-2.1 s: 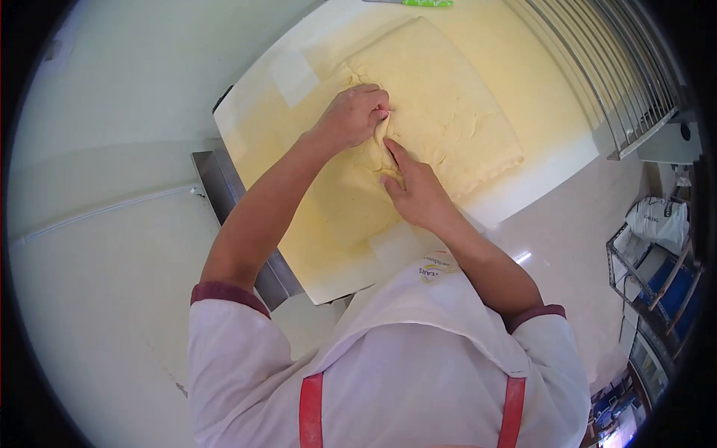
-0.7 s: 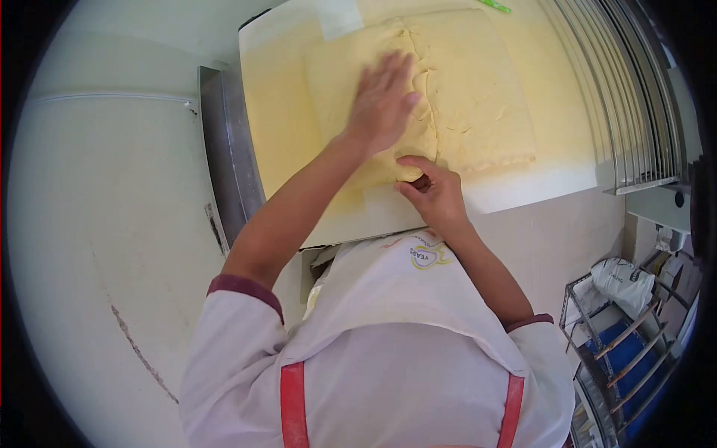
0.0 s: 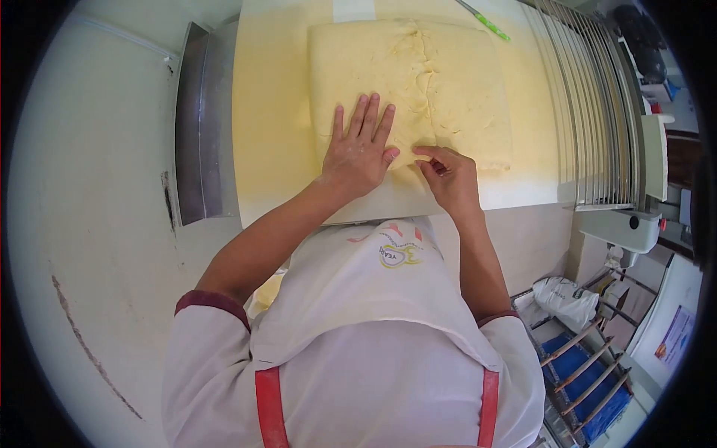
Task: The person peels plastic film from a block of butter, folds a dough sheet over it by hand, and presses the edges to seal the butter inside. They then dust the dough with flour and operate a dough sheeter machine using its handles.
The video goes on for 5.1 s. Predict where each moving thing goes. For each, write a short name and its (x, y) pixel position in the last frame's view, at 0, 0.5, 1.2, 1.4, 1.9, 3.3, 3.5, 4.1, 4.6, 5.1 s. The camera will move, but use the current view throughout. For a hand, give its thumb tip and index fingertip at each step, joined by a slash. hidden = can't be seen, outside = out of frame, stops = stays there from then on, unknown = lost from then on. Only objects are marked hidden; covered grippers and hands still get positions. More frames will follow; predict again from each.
folded yellow dough slab: (409, 95) (413, 98) (412, 105) (414, 106) (409, 114) (393, 110) (391, 108) (407, 103) (419, 100) (445, 96)
left hand: (394, 147)/(390, 106) (414, 159)/(419, 167) (401, 164)/(406, 165) (406, 167)/(409, 172) (385, 164)/(389, 169) (345, 169)/(353, 172) (345, 176)/(352, 183) (331, 167)/(337, 178) (361, 171)/(366, 176) (438, 180)/(432, 143)
right hand: (421, 164)/(419, 151) (456, 171)/(453, 168) (420, 173)/(425, 168) (418, 166)/(422, 159) (407, 168)/(411, 159) (373, 178)/(374, 170) (374, 171)/(372, 165) (405, 170)/(397, 172) (421, 171)/(417, 181) (440, 155)/(448, 151)

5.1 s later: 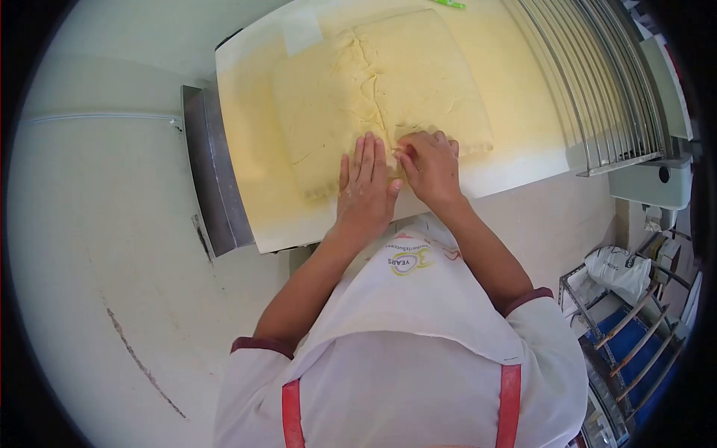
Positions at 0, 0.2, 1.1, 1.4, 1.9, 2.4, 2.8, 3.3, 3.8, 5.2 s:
folded yellow dough slab: (379, 99) (383, 102) (360, 108) (357, 105) (354, 98) (346, 88) (342, 86) (338, 90) (357, 81) (398, 101)
green-handled knife: (447, 3) (447, 3) (447, 3) (447, 3) (447, 3) (447, 3) (447, 3) (447, 3) outside (494, 140)
left hand: (396, 182)/(380, 148) (391, 175)/(375, 139) (366, 127)/(358, 102) (359, 106)/(354, 87) (359, 89)/(349, 73) (346, 67)/(339, 52) (311, 76)/(307, 55) (251, 132)/(246, 121) (275, 114)/(267, 101) (452, 48)/(436, 19)
right hand: (397, 156)/(405, 150) (395, 143)/(400, 132) (376, 113)/(383, 105) (371, 96)/(378, 92) (372, 81)/(379, 76) (358, 52)/(366, 51) (356, 42)/(361, 42) (347, 32)/(356, 31) outside (515, 149)/(512, 132)

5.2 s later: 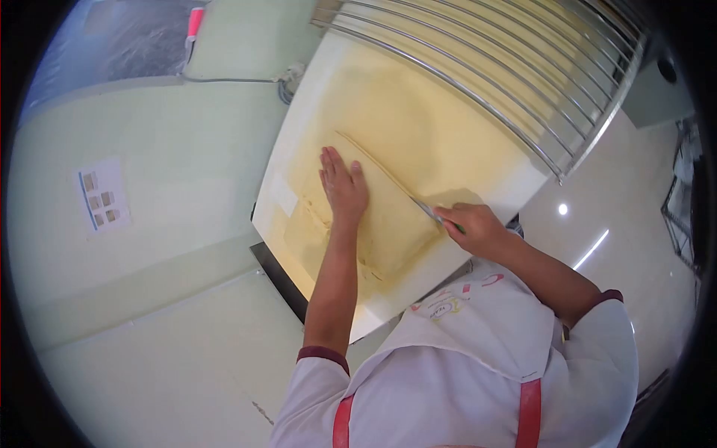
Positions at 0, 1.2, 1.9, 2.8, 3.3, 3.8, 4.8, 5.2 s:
green-handled knife: (437, 217) (302, 246) (317, 260) (403, 275) (587, 139) hidden hidden hidden
left hand: (356, 164)/(329, 149) (278, 248)/(281, 243) (293, 258)/(288, 251) (373, 289)/(372, 277) (317, 287)/(313, 287) (331, 301)/(335, 298) (322, 286)/(319, 282) (331, 301)/(314, 293)
right hand: (448, 224)/(436, 212) (352, 275)/(354, 260) (335, 289)/(336, 273) (406, 285)/(408, 290) (596, 140)/(590, 144) (627, 181)/(614, 160) unknown

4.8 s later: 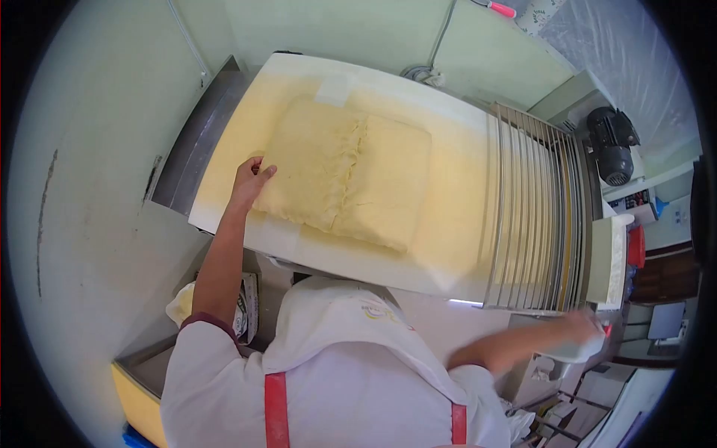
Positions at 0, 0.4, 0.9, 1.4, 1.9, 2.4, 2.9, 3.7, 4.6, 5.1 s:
folded yellow dough slab: (345, 174) (344, 172) (341, 169) (349, 179) (345, 182) (346, 165) (420, 165) (412, 169) (407, 161) (405, 165)
left hand: (275, 167)/(271, 160) (270, 186)/(257, 160) (261, 174)/(255, 144) (311, 104)/(303, 91) (308, 95)/(303, 109) (316, 102)/(317, 104) (470, 100)/(475, 93) (406, 96)/(393, 90) (376, 99)/(369, 88) (379, 104)/(369, 90)
right hand: (593, 280)/(595, 274) (566, 274)/(569, 261) (506, 242)/(503, 234) (507, 263)/(498, 260) (421, 133)/(420, 145) (391, 117)/(387, 128) (503, 177)/(472, 164) (461, 123)/(469, 117) (380, 88)/(398, 72) (415, 94)/(439, 80)

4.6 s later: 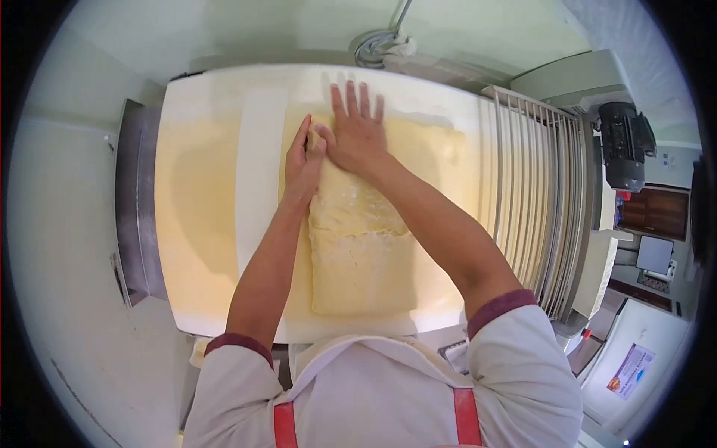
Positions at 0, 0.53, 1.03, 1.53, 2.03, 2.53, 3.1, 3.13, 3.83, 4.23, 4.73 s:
folded yellow dough slab: (381, 213) (380, 218) (386, 217) (388, 225) (391, 239) (381, 236) (369, 235) (371, 235) (374, 252) (377, 223) (383, 231)
left hand: (323, 140)/(309, 115) (328, 144)/(310, 117) (331, 143)/(313, 115) (305, 233)/(289, 214) (351, 293)/(338, 275) (346, 304)/(337, 280) (339, 307)/(330, 283) (338, 307)/(329, 285) (337, 253)/(331, 223) (376, 189)/(372, 153) (399, 218)/(398, 184)
right hand: (325, 120)/(349, 80) (382, 114)/(416, 82) (426, 121)/(453, 98) (457, 219)/(480, 197) (435, 273)/(463, 249) (389, 272)/(415, 238) (334, 270)/(353, 233) (334, 269)/(354, 233) (342, 219)/(372, 177) (322, 163)/(338, 121) (350, 188)/(368, 144)

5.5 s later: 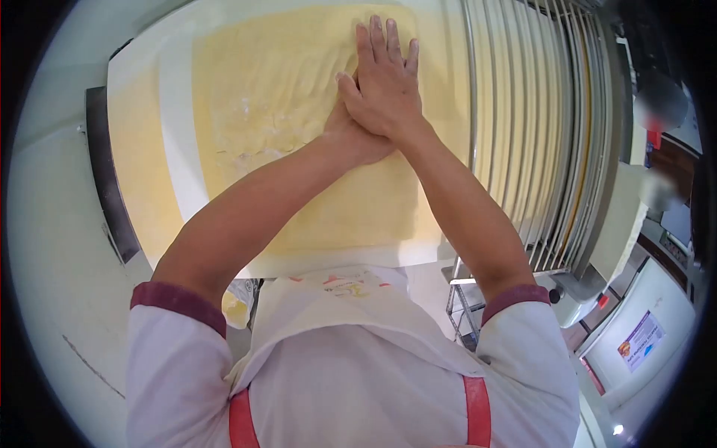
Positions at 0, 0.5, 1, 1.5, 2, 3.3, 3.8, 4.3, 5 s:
folded yellow dough slab: (316, 129) (315, 135) (303, 133) (300, 133) (309, 143) (400, 174) (400, 174) hidden hidden
grey dough sheeter lever handle: hidden hidden hidden hidden hidden (548, 297) (542, 299) (555, 312) (553, 311)
left hand: (405, 120)/(405, 82) (409, 162)/(408, 116) (343, 159)/(331, 110) (291, 162)/(267, 116) (269, 149)/(243, 113) (435, 313)/(418, 309) (548, 298)/(542, 294) (554, 312)/(554, 304) (555, 310)/(555, 301)
right hand: (348, 65)/(369, 17) (351, 128)/(362, 75) (275, 135)/(279, 79) (226, 145)/(224, 93) (224, 200)/(232, 143) (613, 264)/(601, 250) (609, 263)/(599, 262) (599, 298)/(610, 297) (575, 319)/(576, 325)

